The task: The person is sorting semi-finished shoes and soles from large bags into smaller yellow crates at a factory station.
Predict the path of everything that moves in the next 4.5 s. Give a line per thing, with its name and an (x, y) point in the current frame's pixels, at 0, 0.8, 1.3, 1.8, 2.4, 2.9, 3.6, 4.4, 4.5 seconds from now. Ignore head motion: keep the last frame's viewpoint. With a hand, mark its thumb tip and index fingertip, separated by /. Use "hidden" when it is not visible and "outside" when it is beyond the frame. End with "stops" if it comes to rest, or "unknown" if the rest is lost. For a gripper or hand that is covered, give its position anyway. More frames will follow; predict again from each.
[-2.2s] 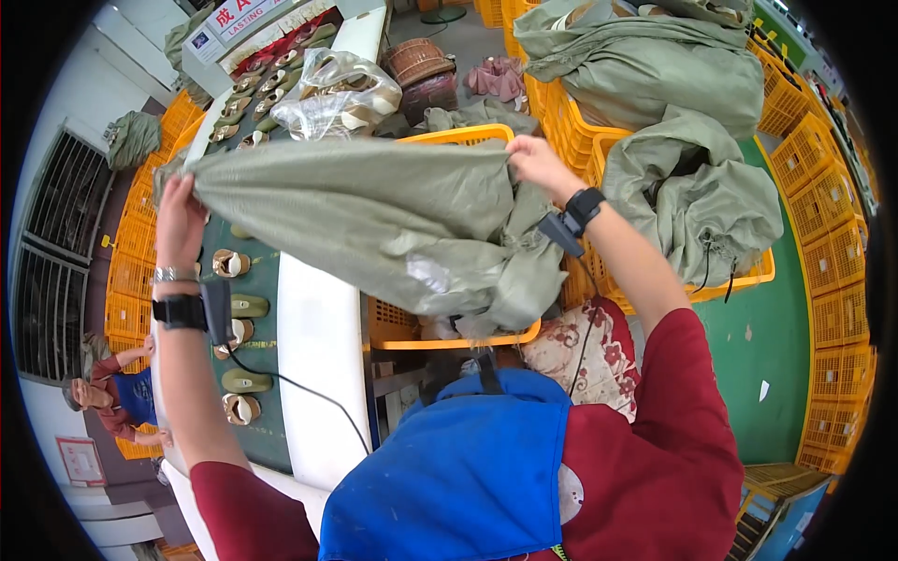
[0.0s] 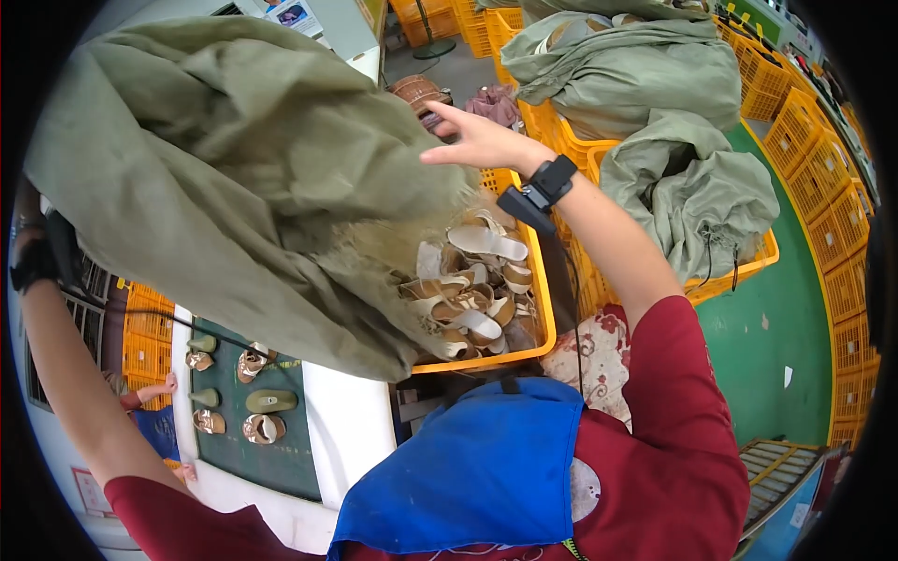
green woven sack: (239, 182) (178, 223) (229, 286) (138, 364) (219, 494) hidden hidden (141, 449) (141, 449)
right hand: (419, 172)/(418, 113) (280, 105)/(274, 101) (281, 251)/(259, 220) (441, 258)/(428, 252) (581, 299)/(577, 295) (650, 421)/(648, 414) (644, 495)/(643, 489) (711, 413)/(705, 411) (721, 401)/(715, 399)

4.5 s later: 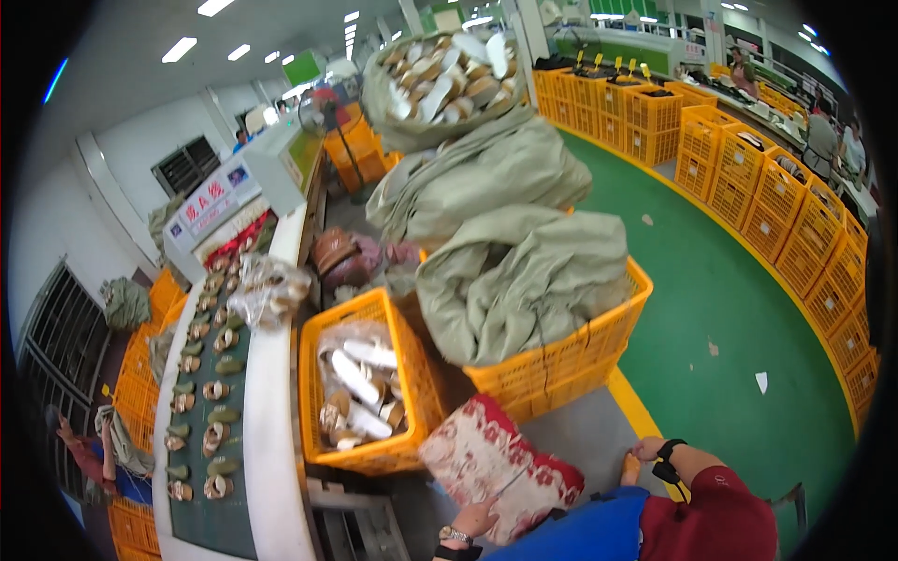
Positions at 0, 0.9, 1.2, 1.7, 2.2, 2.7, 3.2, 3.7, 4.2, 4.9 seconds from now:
bunch of brown and white shoes: hidden hidden hidden (465, 95) (465, 95) (464, 100) (471, 106) (473, 102) (502, 56) (633, 115)
left hand: (499, 514)/(496, 495) (668, 271)/(663, 246) (634, 226)/(617, 201) (479, 170)/(447, 127) (453, 135)/(420, 100) (468, 118)/(426, 99) (481, 126)/(446, 100) (482, 109)/(450, 97) (503, 64)/(483, 37) (654, 137)/(655, 71)
right hand: (638, 455)/(633, 455) (719, 323)/(714, 313) (710, 260)/(702, 249) (603, 101)/(589, 77) (506, 81)/(476, 58) (492, 90)/(462, 80) (472, 77)/(464, 85) (472, 76)/(457, 86) (517, 27)/(502, 40) (656, 56)/(633, 64)

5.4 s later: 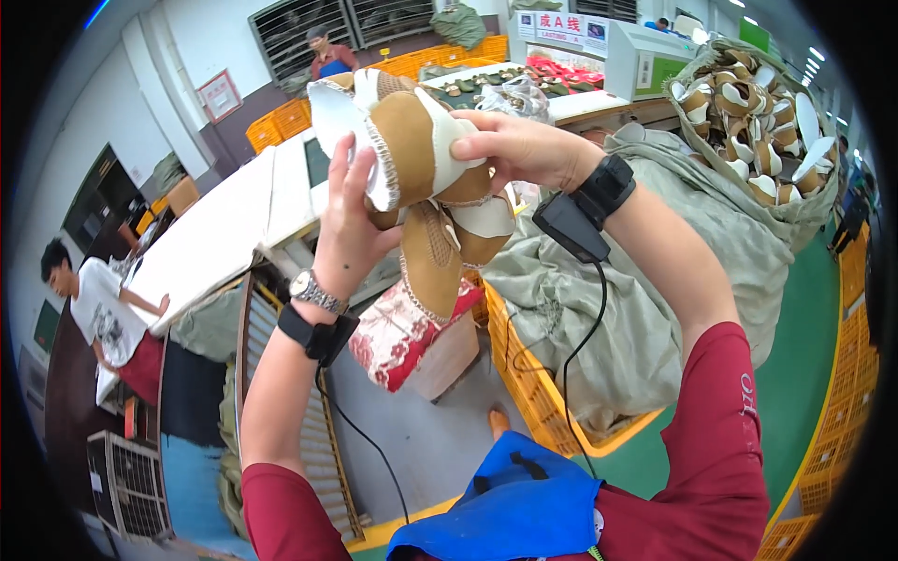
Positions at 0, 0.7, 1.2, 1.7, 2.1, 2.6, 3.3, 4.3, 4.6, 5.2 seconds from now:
bunch of brown and white shoes: (421, 175) (462, 178) hidden hidden hidden hidden hidden hidden hidden hidden
bunch of brown and white shoes: hidden hidden (706, 101) (733, 125) (734, 138) (726, 133) (722, 142) (723, 148) (706, 142) (542, 119)
left hand: (406, 220)/(374, 144) (422, 224)/(426, 202) (524, 151)/(537, 114) (697, 98)/(685, 74) (695, 106)/(700, 124) (706, 119)/(686, 97) (696, 108)/(680, 112) (700, 123)/(708, 143) (684, 115)/(697, 125) (497, 148)/(512, 144)
right hand: (451, 149)/(427, 140) (501, 185)/(504, 180) (714, 147)/(719, 140) (772, 150)/(793, 170) (772, 151)/(786, 176) (762, 150)/(751, 170) (750, 154)/(735, 176) (735, 165)/(724, 162) (719, 148)/(708, 142) (557, 138)/(559, 132)

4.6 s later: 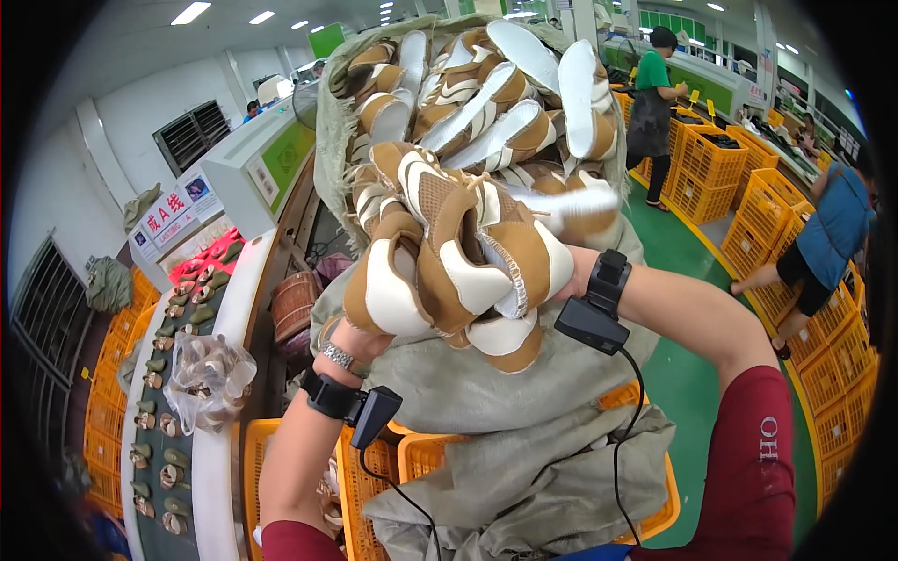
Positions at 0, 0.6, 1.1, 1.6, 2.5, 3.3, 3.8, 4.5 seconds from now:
bunch of brown and white shoes: (456, 259) (260, 485) (291, 510) hidden hidden hidden hidden hidden
bunch of brown and white shoes: hidden hidden hidden (410, 201) (404, 159) (418, 191) (462, 173) (456, 223)
left hand: (389, 259)/(413, 242) outside/(287, 543) (264, 527)/(259, 526) (285, 377)/(261, 343) (382, 149)/(371, 140) (362, 176)/(402, 185) (367, 193)/(411, 187) (379, 225)/(412, 213)
right hand: (487, 247)/(454, 252) (310, 504)/(293, 479) (333, 498)/(330, 491) (479, 364)/(458, 353) (582, 116)/(613, 92) (531, 64)/(533, 56) (508, 141)/(521, 104) (521, 178)/(542, 163)

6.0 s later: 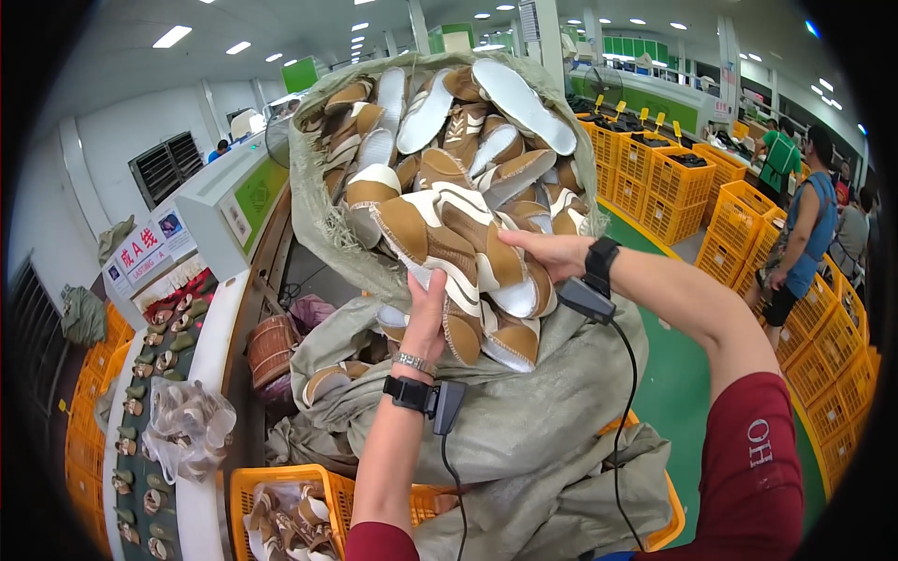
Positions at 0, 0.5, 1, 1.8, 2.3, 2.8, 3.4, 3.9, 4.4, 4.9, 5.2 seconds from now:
bunch of brown and white shoes: (463, 266) (410, 310) outside outside hidden hidden hidden hidden hidden hidden hidden
bunch of brown and white shoes: hidden hidden hidden (456, 234) (456, 234) (450, 239) (451, 235) (449, 240) (242, 527) (278, 559) (249, 538)
left hand: (438, 271)/(424, 260) (396, 473)/(286, 353) outside outside/(237, 560) (306, 341)/(255, 278) (354, 229)/(364, 231) (379, 222)/(423, 221) (368, 242)/(406, 231) (199, 542)/(209, 530) (241, 554)/(235, 554) (225, 533)/(209, 530)
right hand: (500, 236)/(489, 250) (477, 387)/(456, 318) outside/(310, 560) (565, 236)/(562, 228) (579, 202)/(577, 199) (526, 195)/(534, 186) (494, 230)/(498, 238) (521, 251)/(501, 240) (284, 533)/(281, 523) outside (264, 556)/(277, 552)

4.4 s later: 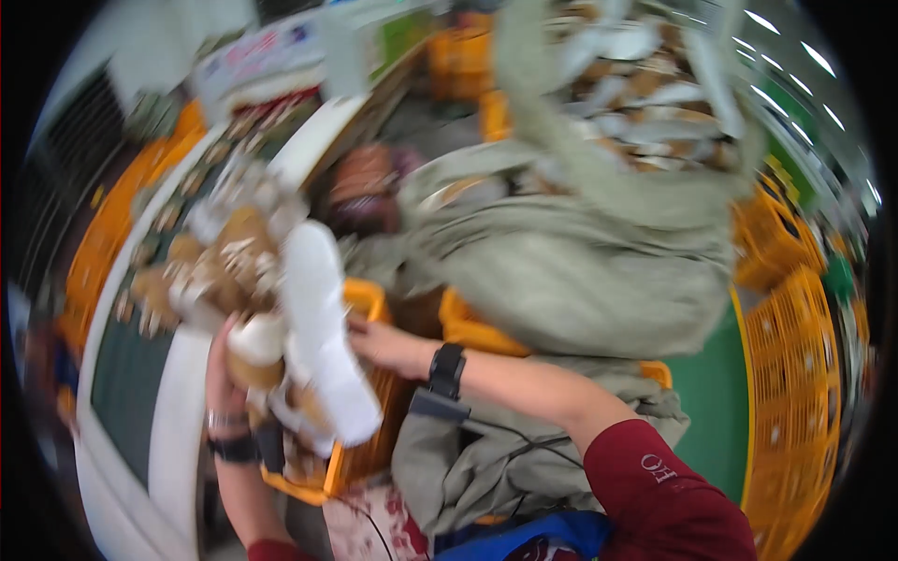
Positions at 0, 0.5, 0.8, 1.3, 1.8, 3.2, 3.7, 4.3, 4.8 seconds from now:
bunch of brown and white shoes: (281, 323) (281, 379) (258, 348) (249, 360) stops
brown shoe with white sole: (713, 82) (713, 82) (713, 82) (713, 82) (713, 82) (713, 82) (714, 79) (648, 97) (645, 103)
left hand: (224, 323)/(242, 314) (247, 361)/(236, 360) (237, 335)/(218, 328) (206, 349)/(200, 353) (359, 441)/(344, 423) (723, 185)/(724, 146) (738, 206)/(734, 184) (704, 116)/(670, 122) (695, 116)/(659, 119)
right hand: (338, 339)/(331, 330) (315, 389)/(313, 402) (271, 370)/(283, 371) (266, 392)/(274, 364) (407, 473)/(388, 461) (788, 357)/(782, 349) (752, 150)/(747, 142) (727, 77)/(716, 72) (703, 63)/(689, 45)

